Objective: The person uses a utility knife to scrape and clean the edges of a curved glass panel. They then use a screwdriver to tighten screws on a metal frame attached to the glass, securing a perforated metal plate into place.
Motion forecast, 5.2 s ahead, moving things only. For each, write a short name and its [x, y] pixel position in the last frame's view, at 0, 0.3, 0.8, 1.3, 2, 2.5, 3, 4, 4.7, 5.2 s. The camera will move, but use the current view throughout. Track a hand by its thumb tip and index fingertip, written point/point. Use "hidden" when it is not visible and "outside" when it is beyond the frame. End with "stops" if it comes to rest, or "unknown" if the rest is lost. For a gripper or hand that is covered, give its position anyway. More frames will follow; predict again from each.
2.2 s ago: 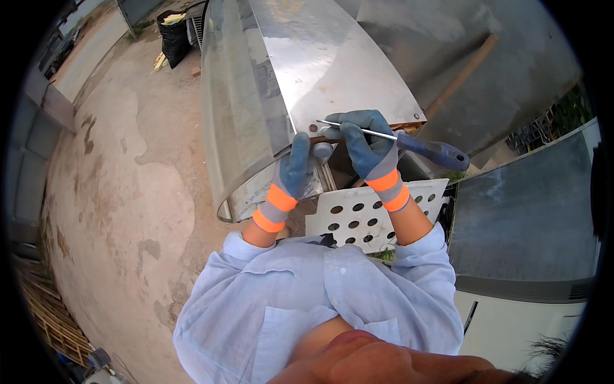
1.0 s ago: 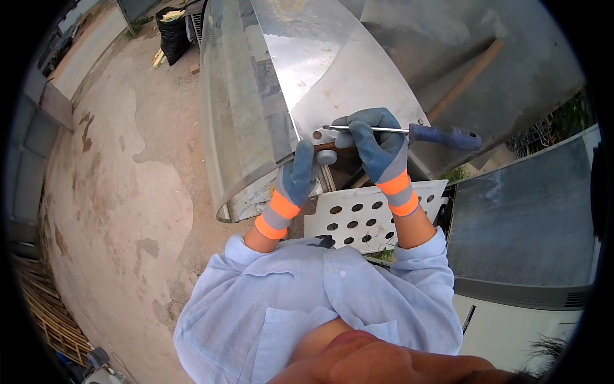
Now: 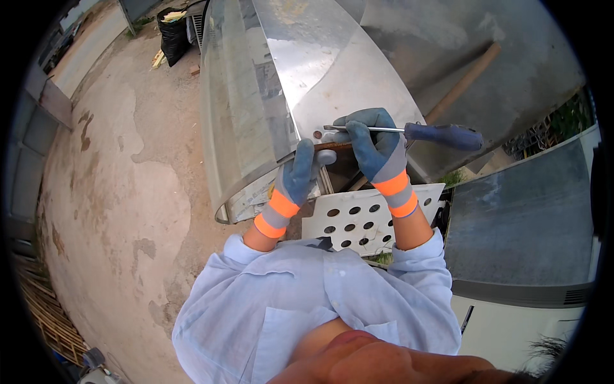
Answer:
blue-handled screwdriver: [412, 132] [399, 136] [387, 122] [367, 102] [419, 144] [420, 140] [410, 151] [395, 173] [402, 163] [394, 172]
left hand: [306, 144]/[324, 155] [309, 145]/[323, 155] [307, 141]/[328, 152] [316, 166]/[318, 143] [309, 146]/[321, 151] [316, 164]/[315, 152] [302, 152]/[324, 166] [303, 148]/[325, 157] stops
right hand: [355, 124]/[352, 122] [342, 129]/[341, 128] [336, 137]/[336, 129] [324, 141]/[330, 122] [358, 117]/[356, 114] [365, 120]/[362, 120] [350, 141]/[344, 139] [343, 144]/[338, 137] [342, 142]/[335, 136] [339, 145]/[333, 138]

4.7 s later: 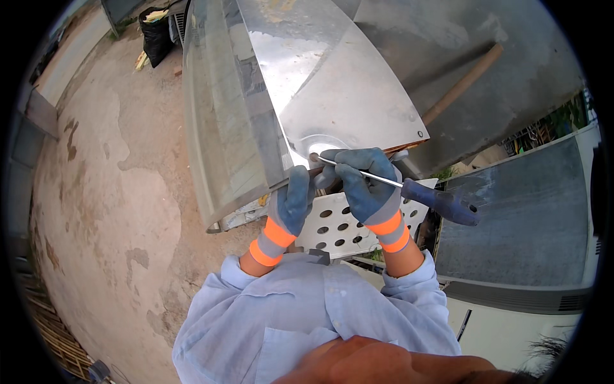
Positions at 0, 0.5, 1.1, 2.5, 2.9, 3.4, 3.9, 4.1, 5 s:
blue-handled screwdriver: [409, 188] [399, 198] [400, 202] [414, 166] [416, 162] [422, 163] [417, 174] [423, 168] [411, 184]
left hand: [300, 171]/[320, 172] [298, 168]/[318, 171] [297, 166]/[319, 169] [300, 163]/[323, 173] [297, 164]/[318, 167] [300, 172]/[313, 166] [297, 170]/[319, 185] [295, 168]/[321, 183] [299, 166]/[321, 171]
right hand: [343, 165]/[334, 157] [339, 168]/[332, 159] [341, 168]/[334, 156] [348, 157]/[345, 156] [350, 153]/[348, 154] [357, 143]/[354, 142] [352, 161]/[346, 161] [355, 157]/[352, 155] [346, 155]/[340, 154]

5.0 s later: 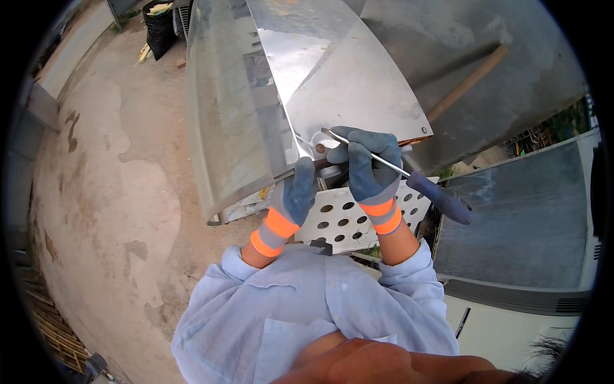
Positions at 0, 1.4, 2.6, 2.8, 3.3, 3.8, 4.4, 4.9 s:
blue-handled screwdriver: [414, 180] [423, 174] [422, 166] [422, 163] [417, 184] [436, 208] [350, 262] [166, 223]
left hand: [303, 160]/[325, 165] [304, 162]/[326, 176] [299, 161]/[321, 183] [300, 160]/[322, 185] [302, 159]/[324, 185] [300, 166]/[325, 181] [256, 245]/[262, 245] [96, 265]/[99, 261]
right hand: [351, 149]/[345, 149] [355, 156]/[353, 152] [356, 152]/[348, 146] [354, 152]/[346, 149] [347, 155]/[337, 149] [367, 164]/[362, 157] [278, 261]/[272, 250] [140, 229]/[140, 230]

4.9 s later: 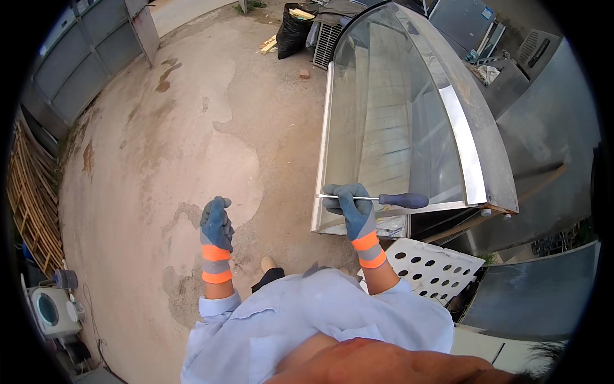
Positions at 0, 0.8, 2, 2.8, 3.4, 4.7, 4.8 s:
blue-handled screwdriver: [384, 199] [248, 65] [330, 2] outside stops
left hand: [224, 202]/[225, 201] [212, 83]/[217, 90] outside outside/[368, 2] [384, 3]/[395, 4] [383, 1]/outside [382, 3]/[394, 5]
right hand: [341, 193]/[336, 194] [224, 76]/[223, 79] [328, 4]/[333, 2] outside outside stops

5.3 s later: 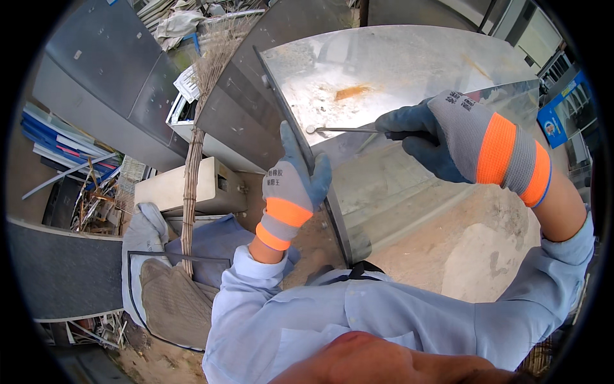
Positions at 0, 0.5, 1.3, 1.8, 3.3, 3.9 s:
blue-handled screwdriver: [389, 133] [389, 152] [418, 153] [418, 143] [303, 61] [317, 70]
small round metal screw cap: [310, 129] [310, 129] [317, 130] [250, 170] hidden hidden
left hand: [319, 159]/[283, 128] [317, 160]/[283, 128] [305, 124]/[298, 124] [242, 158]/[250, 152] [266, 48]/[265, 52] [263, 42]/[268, 56]
right hand: [417, 138]/[397, 131] [408, 167]/[390, 144] [435, 170]/[425, 138] [433, 163]/[426, 132] [318, 71]/[309, 63] [325, 77]/[319, 64]

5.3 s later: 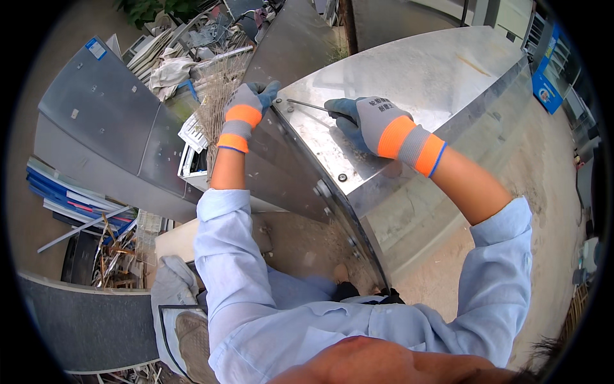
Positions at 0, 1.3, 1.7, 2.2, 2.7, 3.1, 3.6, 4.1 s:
blue-handled screwdriver: [332, 112] [500, 224] [499, 250] [480, 250] [532, 267] [552, 273] [566, 278] [581, 250]
left hand: [279, 87]/[266, 96] [248, 216]/[277, 203] outside [469, 328]/[485, 294] [538, 299]/[540, 288] [565, 303]/[566, 297] [566, 251]/[561, 247] [579, 206]/[575, 210]
right hand: [344, 122]/[335, 107] [500, 236]/[504, 218] [497, 260]/[504, 243] [482, 261]/[486, 242] [542, 281]/[547, 266] [558, 297]/[562, 288] [565, 282]/[568, 277] [581, 252]/[583, 251]

